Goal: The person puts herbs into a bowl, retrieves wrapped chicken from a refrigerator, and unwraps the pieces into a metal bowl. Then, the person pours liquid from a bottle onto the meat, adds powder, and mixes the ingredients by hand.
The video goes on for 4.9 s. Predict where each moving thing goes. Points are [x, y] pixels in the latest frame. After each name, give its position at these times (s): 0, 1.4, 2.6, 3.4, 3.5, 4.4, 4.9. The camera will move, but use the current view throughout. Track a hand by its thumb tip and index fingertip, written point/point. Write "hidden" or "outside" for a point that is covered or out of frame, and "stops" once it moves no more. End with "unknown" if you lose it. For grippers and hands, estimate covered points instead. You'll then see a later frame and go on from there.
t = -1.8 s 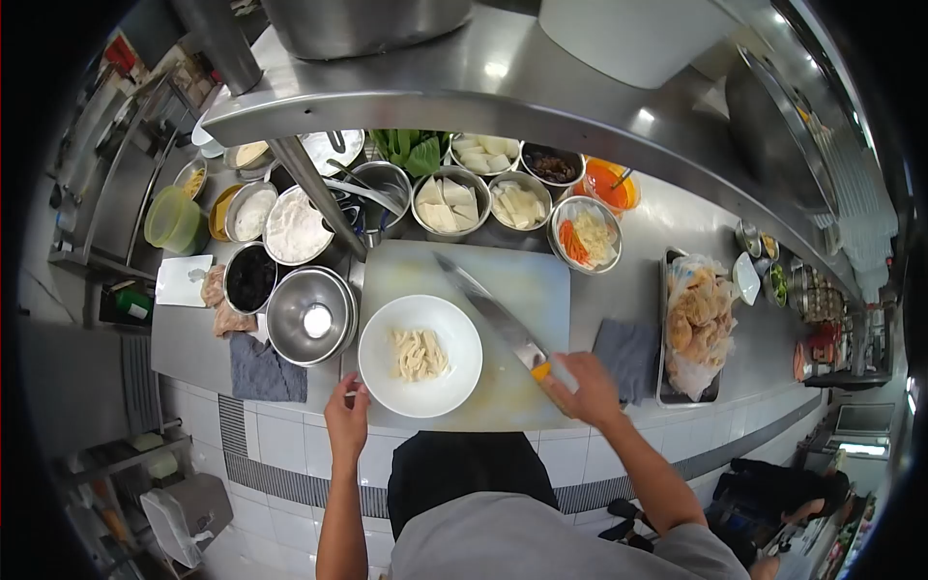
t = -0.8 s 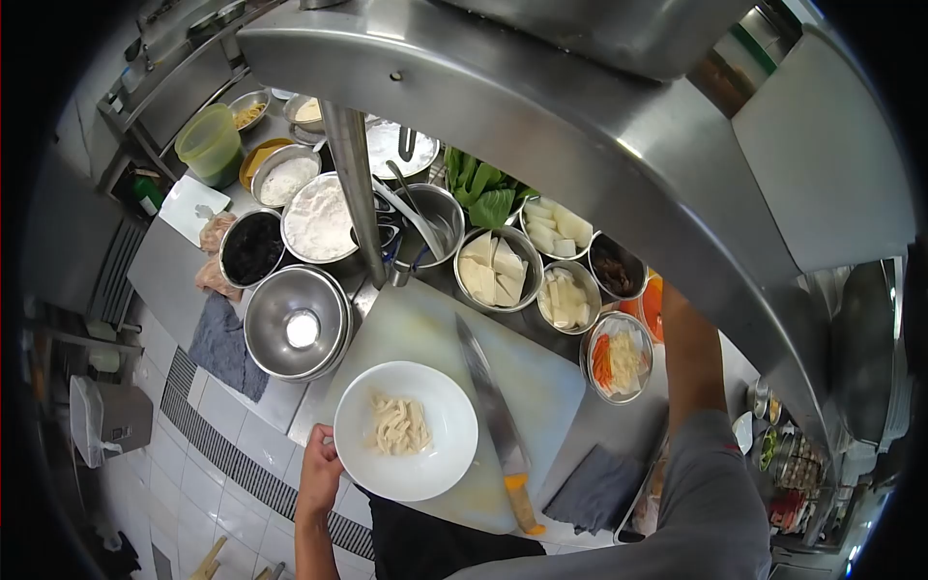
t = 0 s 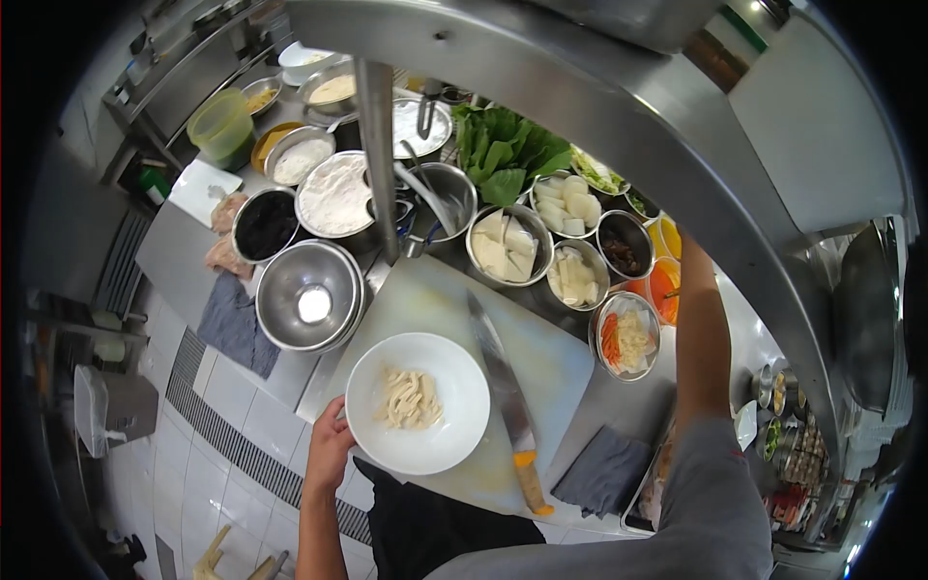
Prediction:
white bowl of shredded chicken: [418, 403] [101, 346] [189, 111] [255, 95] stops
chopped green herbs: hidden [116, 360] [190, 122] [253, 106] stops
metal bowl of yellow vegetable strips: [260, 97] [260, 97] [265, 85] [253, 54] [215, 102] [172, 245] [172, 245]
left hand: [365, 417]/[359, 392] [101, 378]/[104, 358] [177, 129]/[186, 120] [238, 106]/[249, 104] [236, 105]/[247, 103] [296, 65]/[294, 68] [298, 57]/[302, 61]
right hand: [664, 187]/[667, 189] [123, 178]/[137, 157] [270, 65]/[282, 65] [246, 48]/[260, 49] [208, 101]/[222, 104] [192, 191]/[206, 181] [314, 83]/[317, 87]

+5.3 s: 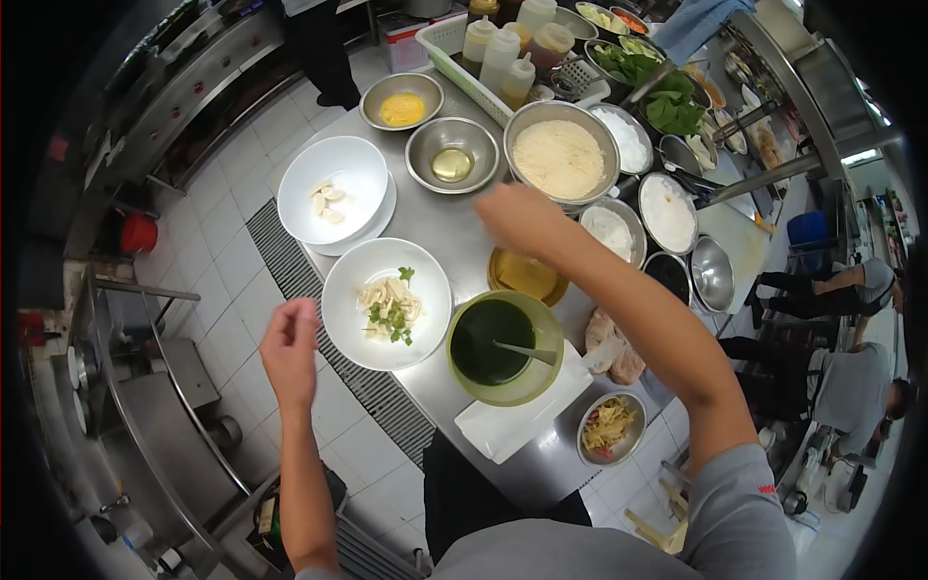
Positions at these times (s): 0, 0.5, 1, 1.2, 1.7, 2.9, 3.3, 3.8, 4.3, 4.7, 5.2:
metal bowl of yellow vegetable strips: [610, 428] [610, 428] [610, 428] [610, 428] [610, 428] [610, 428] [564, 445] [362, 280] hidden hidden hidden
green plastic pitcher: [503, 347] [503, 346] [512, 277] [502, 244] [497, 239] stops
yellow plate with wrappers: [523, 275] [536, 268] [606, 302] [585, 321] [552, 297] stops
left hand: [310, 305]/[313, 299] [481, 304]/[480, 296] [486, 227]/[487, 219] [473, 197]/[471, 192] [337, 311]/[318, 273] outside outside outside outside outside outside
right hand: [493, 218]/[501, 218] [577, 284]/[583, 292] [649, 323]/[652, 334] [628, 336]/[631, 346] [592, 315]/[592, 323] [660, 449]/[671, 435] [604, 429]/[603, 426] [451, 284]/[430, 272] [349, 570]/[338, 544] outside/[356, 568] outside/[365, 574]

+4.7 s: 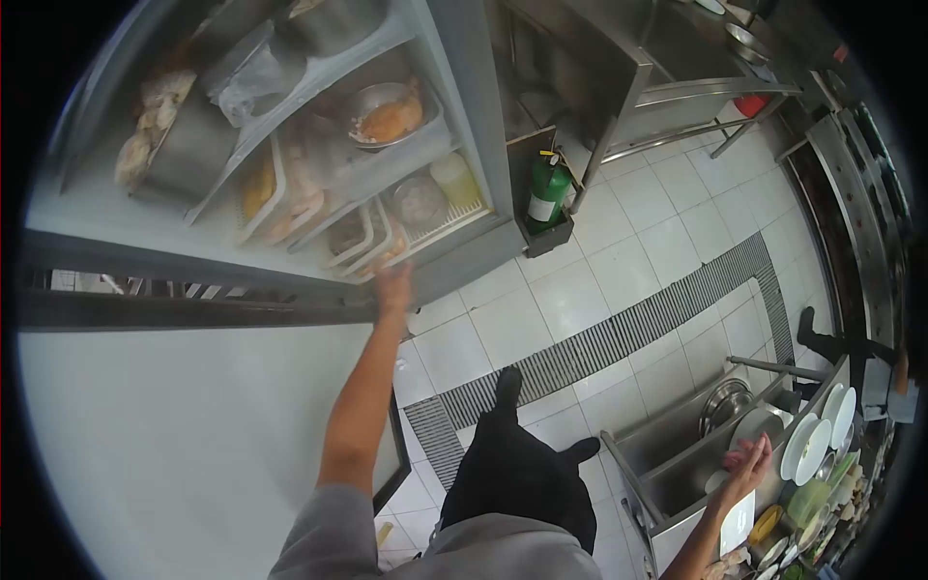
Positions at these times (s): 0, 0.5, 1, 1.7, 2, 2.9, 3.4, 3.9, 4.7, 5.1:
refrigerator door: [188, 442] [188, 442] [188, 442] [188, 442] [188, 442] [359, 347] hidden hidden hidden outside
plastic bag of orange marinated chicken: hidden hidden hidden [387, 240] [387, 238] [695, 492] [702, 564] stops
plastic bag of pink meat: [716, 569] [716, 569] [716, 569] [716, 569] [716, 569] [716, 569] [716, 569] [713, 565] outside [709, 579]
left hand: [408, 261]/[387, 257] [369, 250]/[361, 247] [354, 259]/[356, 262] [325, 240]/[336, 243] [326, 241]/[335, 244] [381, 328]/[389, 326] [508, 407]/[505, 397] [519, 447]/[513, 432] outside [689, 572]/[710, 565]
right hand: [763, 440]/[763, 429] [647, 375]/[648, 369] [602, 356]/[607, 352] [389, 251]/[395, 243] [388, 238]/[392, 239] [689, 507]/[683, 511] [703, 575]/[703, 576] outside/[724, 576] outside outside

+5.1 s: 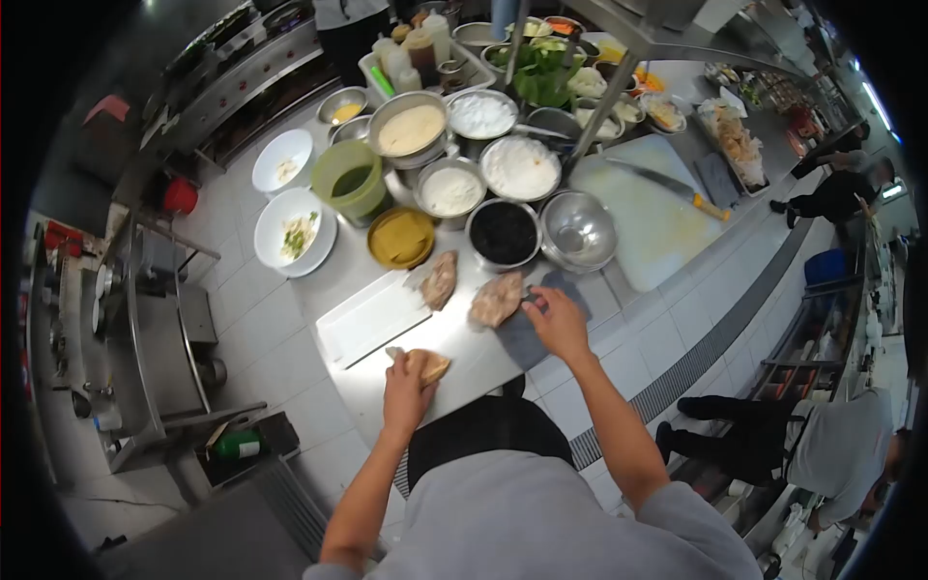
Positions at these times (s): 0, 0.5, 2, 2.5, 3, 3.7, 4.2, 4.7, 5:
plastic bag of orange marinated chicken: [422, 367] [431, 378] [678, 232] [684, 230] [675, 208] [626, 242] [448, 389] [449, 346] [447, 353]
steel mixing bowl: [577, 231] [587, 224] [507, 229] [507, 229] [507, 229] [507, 229] [504, 237] [600, 309] [554, 280]
left hand: [434, 382]/[421, 352] [438, 366]/[424, 354] [691, 219]/[674, 216] [686, 233]/[675, 206] [679, 218]/[671, 203] [578, 220]/[595, 209] [406, 375]/[432, 356] [404, 327]/[430, 312] [402, 336]/[426, 318]
right hand: [528, 301]/[536, 290] [619, 211]/[625, 207] [682, 238]/[682, 218] [691, 235]/[691, 213] [672, 211]/[677, 195] [655, 230]/[643, 200] [541, 229]/[541, 217] [636, 283]/[627, 271] [591, 255]/[584, 244]

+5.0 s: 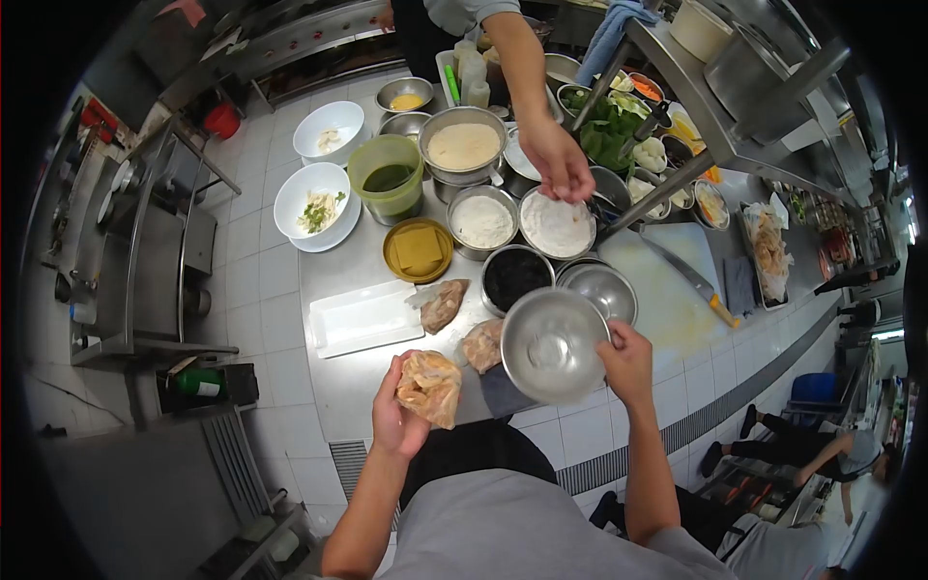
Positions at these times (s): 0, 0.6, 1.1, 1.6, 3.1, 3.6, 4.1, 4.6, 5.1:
plastic bag of orange marinated chicken: [429, 387] [500, 256] [535, 207] [540, 198] [434, 276] [447, 265] [460, 256] [461, 231] [533, 191]
steel mixing bowl: [554, 345] [519, 276] stops
raw chicken piece: hidden hidden hidden [570, 186] [548, 220] [548, 222] [546, 218] [512, 295] [516, 291]
left hand: [391, 357]/[419, 348] [465, 240]/[488, 233] [512, 167]/[538, 178] [506, 168]/[533, 172] [404, 253]/[432, 248] [415, 244]/[449, 237] [429, 231]/[462, 226] [441, 237]/[460, 209] [533, 210]/[539, 173]
right hand: [597, 337]/[594, 323] [500, 278]/[518, 243] [545, 212]/[547, 193] [566, 185]/[561, 173] [541, 216]/[551, 200] [551, 219]/[550, 203] [556, 219]/[551, 210] [522, 290]/[516, 274] [543, 194]/[548, 184]

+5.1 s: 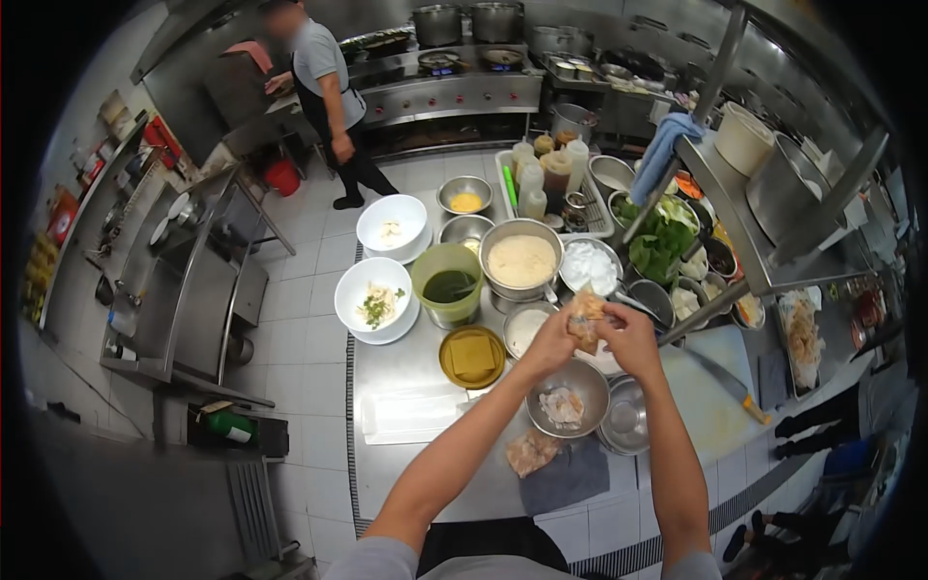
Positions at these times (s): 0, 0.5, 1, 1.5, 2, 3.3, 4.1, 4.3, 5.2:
plastic bag of orange marinated chicken: [586, 316] [598, 319] [554, 318] [545, 326] [550, 326] [560, 320] [590, 320] [589, 316] [326, 535]
raw chicken piece: hidden [610, 308] [599, 334] [599, 337] [594, 341] [561, 400] [557, 403] [557, 403] hidden
left hand: [585, 335]/[592, 299] [593, 321]/[600, 296] [551, 313]/[556, 288] [538, 326]/[545, 304] [544, 340]/[550, 301] [564, 346]/[562, 297] [587, 317]/[594, 298] [581, 321]/[589, 299] [325, 550]/[310, 536]
right hand: [595, 321]/[599, 309] [606, 311]/[605, 298] [606, 328]/[608, 323] [607, 326]/[609, 323] [601, 339]/[597, 325] [571, 394]/[570, 377] [607, 329]/[614, 311] [626, 320]/[631, 310] [606, 326]/[601, 315]

